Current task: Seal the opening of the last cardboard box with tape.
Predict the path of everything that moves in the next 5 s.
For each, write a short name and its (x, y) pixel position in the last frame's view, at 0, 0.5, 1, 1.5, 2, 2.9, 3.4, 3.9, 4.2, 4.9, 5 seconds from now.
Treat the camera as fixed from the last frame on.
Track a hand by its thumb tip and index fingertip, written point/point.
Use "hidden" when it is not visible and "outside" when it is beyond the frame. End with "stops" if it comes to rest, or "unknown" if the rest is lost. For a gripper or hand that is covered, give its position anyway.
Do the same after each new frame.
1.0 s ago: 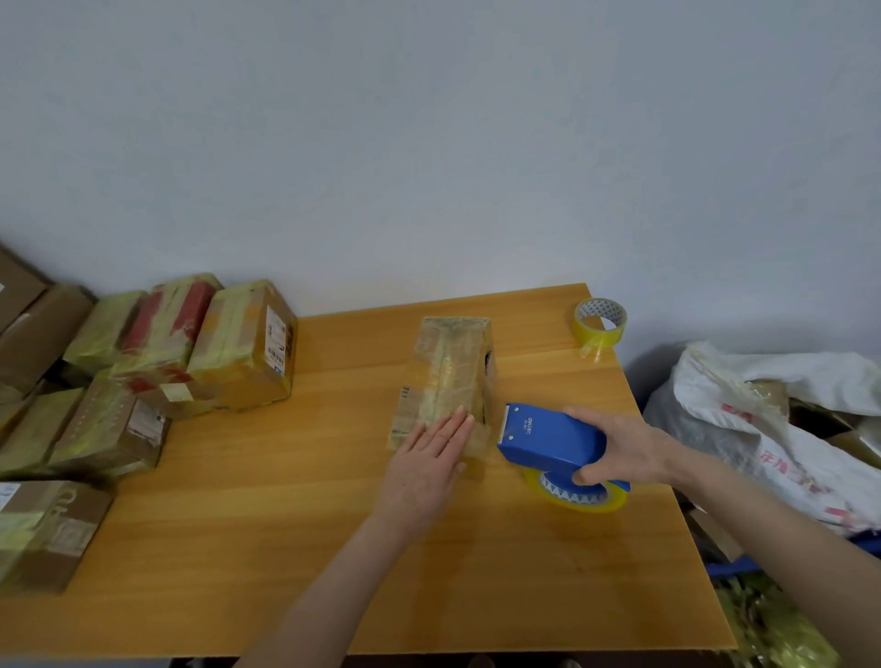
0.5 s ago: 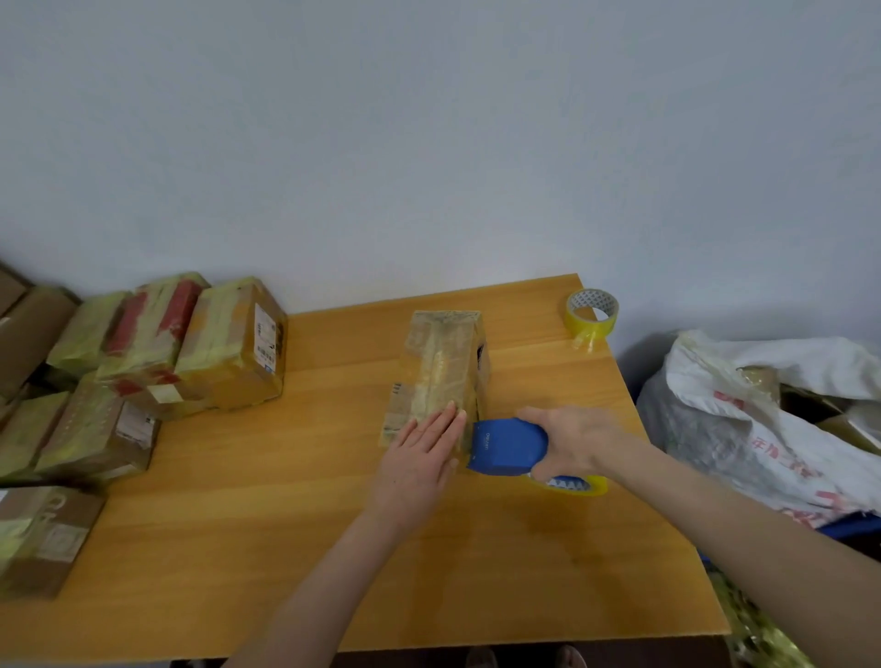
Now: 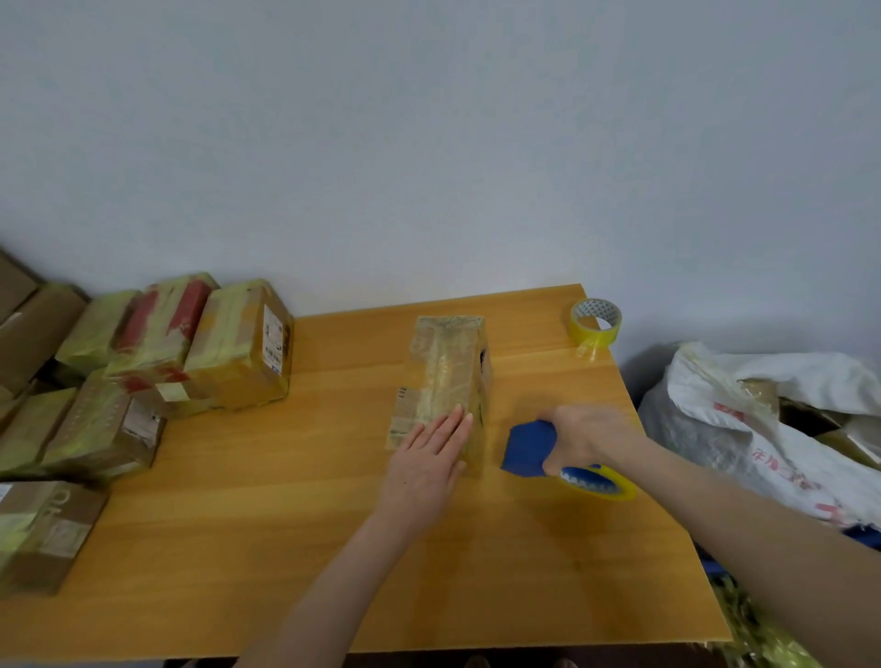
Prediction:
long taped cardboard box: (443, 384) (455, 373) (456, 382) (462, 379) stops
blue tape dispenser with yellow tape roll: (567, 460) (561, 432) (570, 443) (560, 444) (570, 431) stops
left hand: (459, 463)/(464, 418) (495, 459)/(494, 409) (425, 410)/(409, 375) (451, 412)/(437, 398) (452, 401)/(443, 417) (437, 424)/(434, 424) (447, 429)/(429, 428) (461, 431)/(436, 394) (474, 442)/(428, 390) (449, 417)/(424, 378) (455, 405)/(425, 377)
right hand: (547, 467)/(542, 433) (555, 411)/(565, 410) (561, 395)/(576, 392) (532, 404)/(556, 389) (475, 397)/(497, 408) (507, 412)/(510, 390) (496, 420)/(503, 378) (485, 416)/(489, 369) (473, 444)/(492, 378) (484, 405)/(490, 375) (479, 389)/(493, 373)

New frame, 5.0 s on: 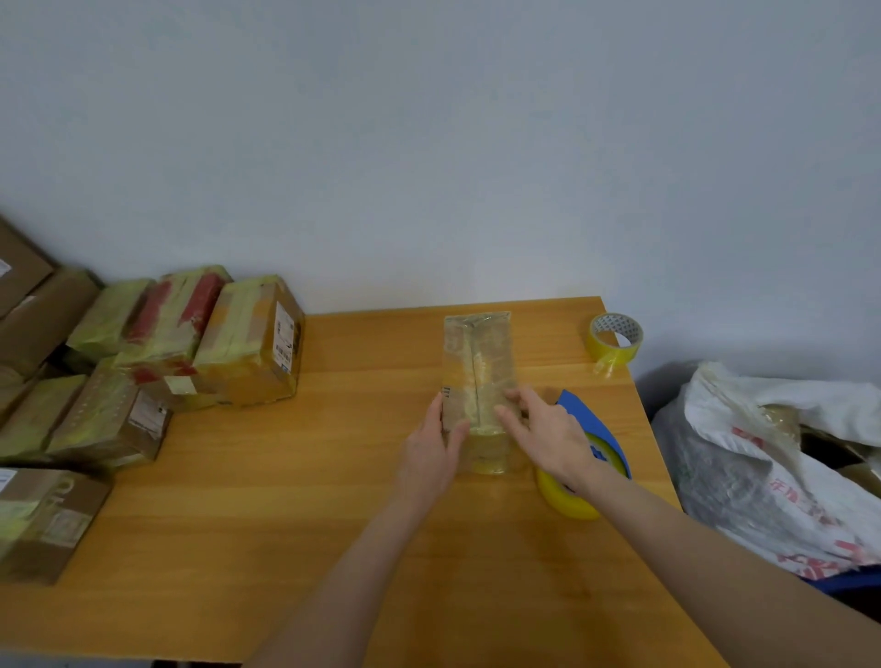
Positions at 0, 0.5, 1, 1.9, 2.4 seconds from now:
long taped cardboard box: (479, 388) (478, 390) (477, 390) (145, 244) (92, 278)
left hand: (468, 419)/(438, 387) (445, 407)/(449, 423) (456, 407)/(432, 395) (111, 268)/(92, 251) (52, 275)/(69, 275)
right hand: (494, 405)/(508, 388) (501, 407)/(530, 382) (492, 415)/(524, 398) (162, 262)/(204, 254) (93, 273)/(139, 266)

